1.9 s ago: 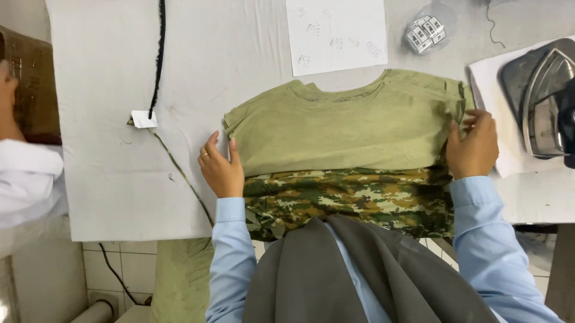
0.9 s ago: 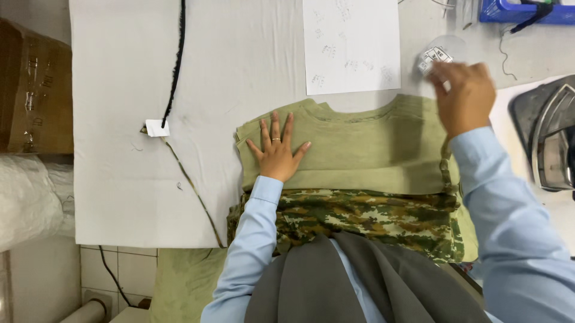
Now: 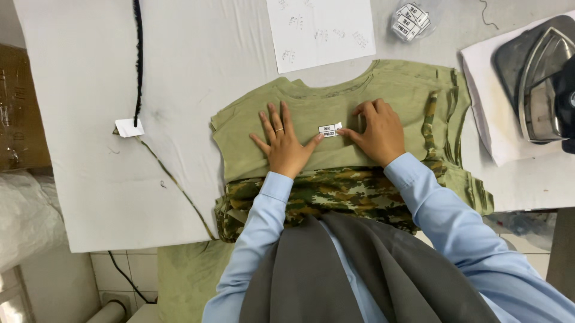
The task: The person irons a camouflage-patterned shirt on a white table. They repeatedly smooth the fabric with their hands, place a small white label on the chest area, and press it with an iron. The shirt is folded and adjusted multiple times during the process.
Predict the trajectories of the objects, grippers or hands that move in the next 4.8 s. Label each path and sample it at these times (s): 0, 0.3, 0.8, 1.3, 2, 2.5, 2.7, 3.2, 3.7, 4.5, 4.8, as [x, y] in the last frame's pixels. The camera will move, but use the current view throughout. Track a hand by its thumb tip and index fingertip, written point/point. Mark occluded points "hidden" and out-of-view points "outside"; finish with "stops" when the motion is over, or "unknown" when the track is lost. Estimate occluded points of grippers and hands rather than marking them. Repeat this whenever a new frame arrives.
black and steel steam iron: [550, 90] [550, 90] [550, 90] [535, 88] [481, 98] [555, 99] stops
green camouflage shirt panel: hidden hidden hidden hidden hidden hidden [331, 202] [334, 200] [335, 205] [332, 214] [330, 213]
left hand: [321, 142]/[284, 107] [318, 143]/[281, 108] [310, 138]/[281, 111] [259, 126]/[235, 106] [239, 120]/[228, 105] [292, 158]/[288, 142] [324, 206]/[327, 197] [328, 215]/[324, 212] [331, 216]/[324, 214] [319, 228]/[319, 223] [311, 226]/[311, 221]
right hand: [344, 137]/[359, 120] [341, 139]/[358, 121] [368, 128]/[383, 103] [513, 66]/[552, 40] [458, 79]/[481, 59] [412, 155]/[432, 122] [341, 220]/[346, 214] [343, 220]/[351, 212] [345, 225]/[353, 225] [348, 223]/[354, 219] [349, 224]/[356, 218]

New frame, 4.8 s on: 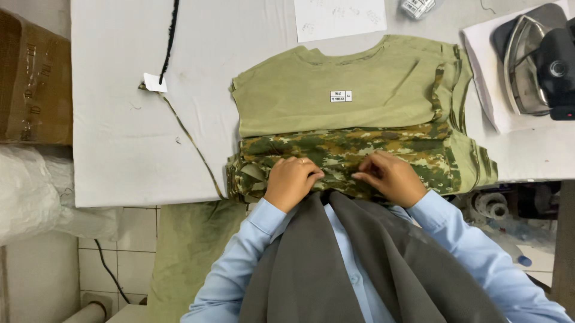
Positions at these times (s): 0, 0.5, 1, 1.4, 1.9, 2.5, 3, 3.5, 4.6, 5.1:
green camouflage shirt panel: [340, 169] [340, 161] [341, 158] [354, 174] [380, 152] [350, 113] [347, 102] [343, 102] [346, 109] [346, 109]
small white printed label: hidden hidden hidden hidden hidden hidden hidden hidden [417, 2] outside
left hand: [321, 180]/[320, 178] [335, 169]/[326, 164] [291, 167]/[291, 165] [314, 174]/[311, 173] [377, 159]/[381, 145] [252, 118]/[258, 110] [257, 82]/[241, 75] [256, 101]/[244, 88] [298, 85]/[272, 63] [314, 88]/[286, 64]
right hand: [357, 180]/[364, 175] [353, 162]/[355, 161] [384, 174]/[382, 160] [411, 189]/[413, 184] [413, 150]/[404, 139] [443, 91]/[450, 86] [418, 74]/[440, 60] [436, 60]/[440, 49] [412, 19]/[420, 7] outside

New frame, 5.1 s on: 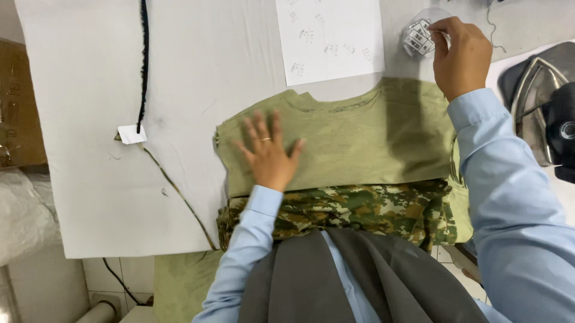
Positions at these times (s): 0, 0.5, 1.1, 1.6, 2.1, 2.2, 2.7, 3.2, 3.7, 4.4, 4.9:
black and steel steam iron: [548, 118] [548, 118] [548, 118] [548, 118] [550, 117] [550, 117] [328, 143] [553, 116] [557, 111] stops
green camouflage shirt panel: hidden hidden hidden hidden hidden hidden hidden hidden [335, 212] [349, 180] [339, 159]
small white printed label: [426, 29] [342, 147] [331, 147] [330, 147] [332, 150] [332, 150] [332, 150] [332, 150] [332, 150] [332, 150] hidden
left hand: [305, 144]/[274, 114] [361, 199]/[359, 177] [324, 157]/[286, 126] [322, 159]/[289, 127] [264, 145]/[246, 120] [261, 142]/[247, 120] [232, 140]/[232, 122] [234, 143]/[235, 126] [285, 176]/[281, 162] [269, 179]/[274, 172] [244, 121]/[243, 125]
right hand: [439, 36]/[435, 35] [352, 155]/[367, 137] [343, 154]/[366, 138] [342, 154]/[366, 141] unknown

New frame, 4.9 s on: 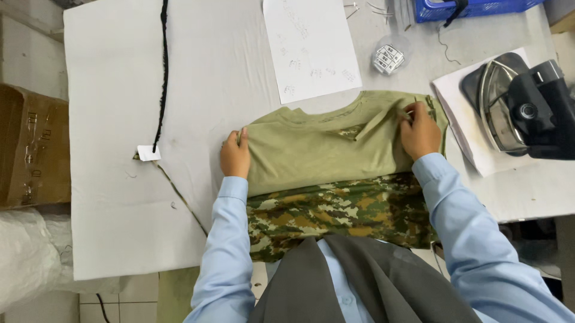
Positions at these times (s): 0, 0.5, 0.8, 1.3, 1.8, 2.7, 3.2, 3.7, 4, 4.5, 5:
black and steel steam iron: [526, 111] [526, 111] [526, 111] [526, 111] [526, 111] [526, 111] [526, 111] [523, 117] [466, 112] [358, 132] [524, 112]
small white printed label: hidden hidden hidden hidden [384, 54] [325, 146] stops
left hand: [245, 134]/[244, 140] [250, 132]/[241, 133] [254, 162]/[239, 149] [315, 158]/[303, 133] [274, 148]/[249, 130] [316, 157]/[287, 128] [318, 154]/[287, 126] [259, 142]/[240, 126] [254, 142]/[241, 127] [233, 147]/[224, 133] [234, 148]/[226, 137]
right hand: [403, 123]/[407, 116] [405, 124]/[418, 115] [415, 140]/[428, 130] [363, 134]/[368, 118] [383, 64]/[388, 64] [336, 151]/[349, 141] [334, 151]/[349, 141] [521, 79]/[541, 61] [443, 100]/[455, 76] [328, 144]/[321, 125] [522, 69]/[542, 67]

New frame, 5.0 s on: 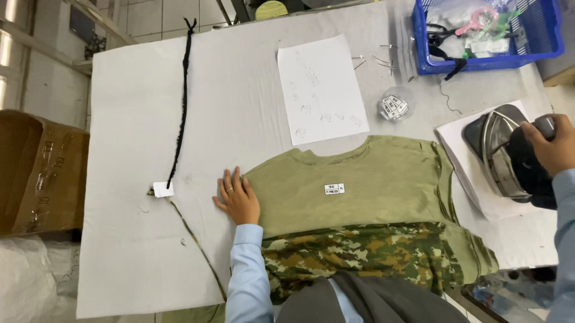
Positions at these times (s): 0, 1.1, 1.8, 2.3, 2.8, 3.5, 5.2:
green camouflage shirt panel: hidden [344, 239] [347, 204] [340, 205] stops
small white printed label: hidden hidden hidden hidden hidden [390, 99] [335, 188]
left hand: [246, 186]/[239, 174] [280, 241]/[281, 233] [257, 164]/[256, 162] [255, 203]/[244, 195] [338, 200]/[335, 179] [281, 185]/[256, 169] [267, 181]/[252, 174]
right hand: [520, 122]/[539, 121] [412, 240]/[408, 226] [434, 144]/[444, 143] [418, 181]/[428, 172] [355, 197]/[362, 170] [392, 105]/[395, 105] unknown

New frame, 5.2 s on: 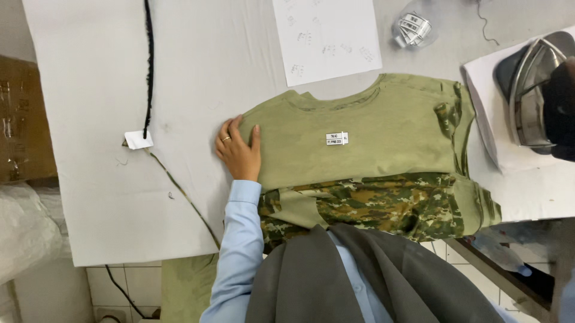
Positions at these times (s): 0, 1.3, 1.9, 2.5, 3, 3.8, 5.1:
green camouflage shirt panel: hidden [341, 210] [335, 211] [337, 205] [342, 169] [342, 157] [345, 157]
left hand: [257, 131]/[240, 122] [317, 211]/[311, 201] [329, 232]/[320, 220] [329, 213]/[327, 195] [268, 156]/[262, 152] [261, 116]/[260, 113] [274, 135]/[245, 115]

